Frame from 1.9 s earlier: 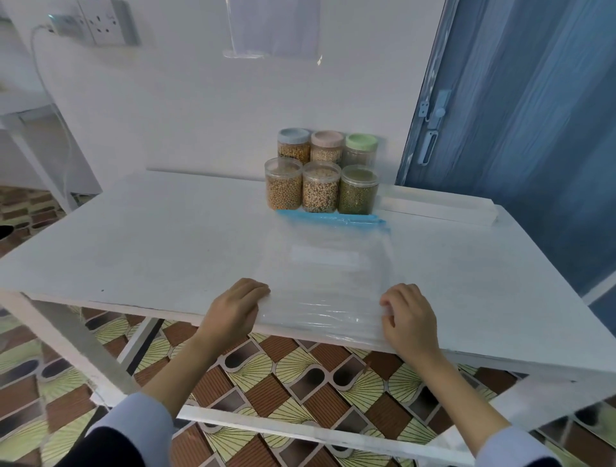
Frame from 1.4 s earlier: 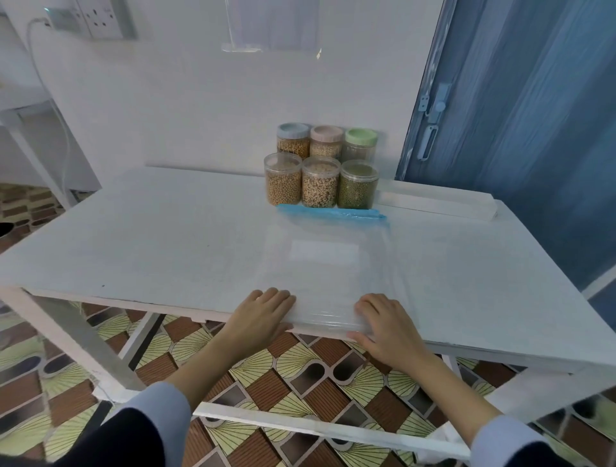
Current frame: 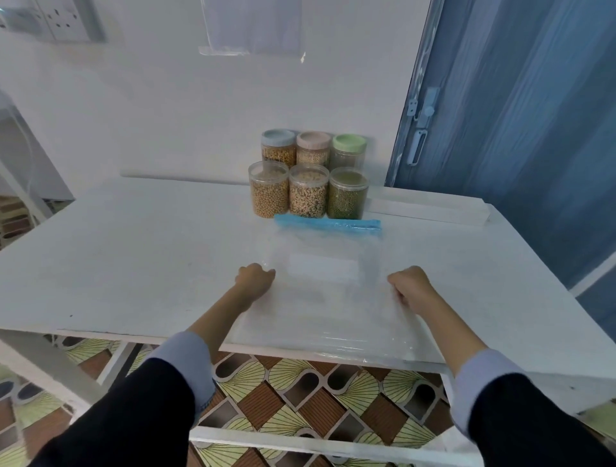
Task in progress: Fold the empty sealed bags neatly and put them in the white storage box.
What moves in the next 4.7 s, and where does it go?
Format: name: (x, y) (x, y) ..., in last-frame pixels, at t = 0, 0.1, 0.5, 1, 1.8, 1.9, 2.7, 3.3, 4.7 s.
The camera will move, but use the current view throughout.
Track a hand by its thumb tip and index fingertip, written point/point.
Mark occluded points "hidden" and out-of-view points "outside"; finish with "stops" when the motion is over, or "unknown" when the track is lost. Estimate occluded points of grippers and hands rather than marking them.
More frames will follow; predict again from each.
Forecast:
clear zip bags with blue seal: (325, 279) (325, 279) (326, 281) (323, 278) (330, 276) (331, 276) (333, 275) (327, 280) (337, 285)
left hand: (270, 269)/(258, 276) (273, 270)/(261, 275) (272, 265)/(263, 271) (256, 267)/(257, 264) (266, 267)/(269, 267) (269, 266)/(271, 264) (284, 261)/(277, 261) (267, 263)/(261, 262) (314, 361)/(315, 340)
right hand: (392, 285)/(398, 283) (393, 284)/(398, 284) (376, 287)/(386, 288) (370, 271)/(371, 266) (386, 276)/(392, 278) (388, 274)/(395, 273) (392, 270)/(398, 265) (383, 284)/(389, 282) (351, 350)/(348, 332)

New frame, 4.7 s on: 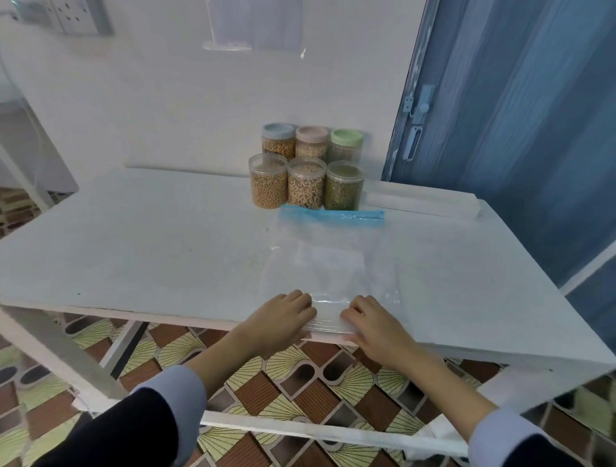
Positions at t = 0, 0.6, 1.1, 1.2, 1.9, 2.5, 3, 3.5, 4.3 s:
clear zip bags with blue seal: (330, 270) (332, 262) (332, 259) (332, 258) (333, 256) (332, 250) (329, 250) (330, 247) (330, 238)
left hand: (307, 340)/(308, 320) (278, 276)/(261, 287) (334, 280)/(328, 279) (323, 278)/(323, 279) (322, 292)/(314, 295) (314, 253)/(298, 261) (307, 271)/(294, 278) (291, 245)/(284, 257) (299, 244)/(288, 249)
right hand: (342, 329)/(340, 314) (366, 283)/(374, 295) (353, 282)/(361, 289) (362, 276)/(371, 291) (345, 293)/(355, 298) (350, 263)/(365, 277) (352, 277)/(362, 281) (364, 251)/(371, 263) (358, 250)/(367, 264)

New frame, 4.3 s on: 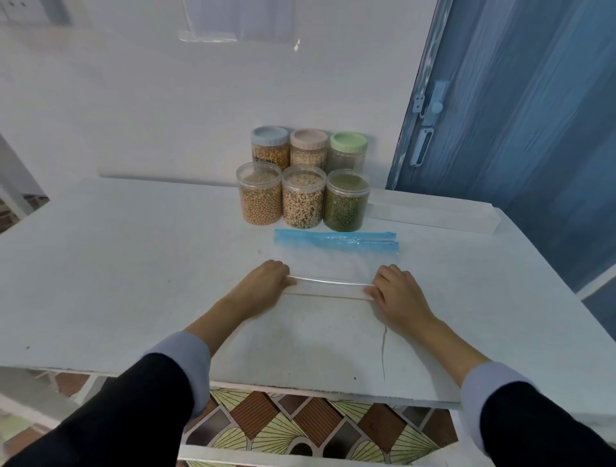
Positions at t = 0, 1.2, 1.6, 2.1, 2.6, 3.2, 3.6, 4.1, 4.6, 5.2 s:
clear zip bags with blue seal: (333, 267) (338, 275) (336, 276) (336, 277) (336, 286) (336, 288) (339, 292) (333, 292) (333, 287) (331, 284)
left hand: (297, 275)/(284, 279) (331, 305)/(329, 281) (313, 298)/(298, 268) (302, 298)/(298, 288) (303, 278)/(296, 277) (308, 306)/(295, 299) (303, 279)/(292, 292) (301, 278)/(292, 284) (304, 275)/(291, 287) (307, 281)/(301, 286)
right hand: (366, 282)/(377, 296) (330, 284)/(331, 272) (354, 298)/(372, 270) (374, 301)/(371, 291) (375, 287)/(375, 286) (370, 308)/(375, 301) (378, 286)/(380, 297) (371, 289)/(373, 287) (360, 288)/(375, 303) (358, 271)/(362, 266)

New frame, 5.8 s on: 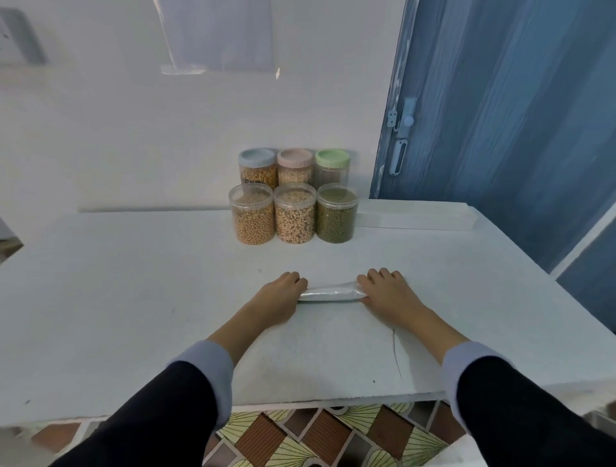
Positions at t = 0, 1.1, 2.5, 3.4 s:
clear zip bags with blue seal: (331, 293) (426, 204) (411, 215) (405, 211)
left hand: (292, 292)/(300, 286) (393, 199)/(394, 191) (386, 212)/(388, 201) (390, 214)/(387, 204)
right hand: (378, 321)/(375, 298) (467, 208)/(458, 206) (437, 214)/(432, 213) (421, 208)/(418, 205)

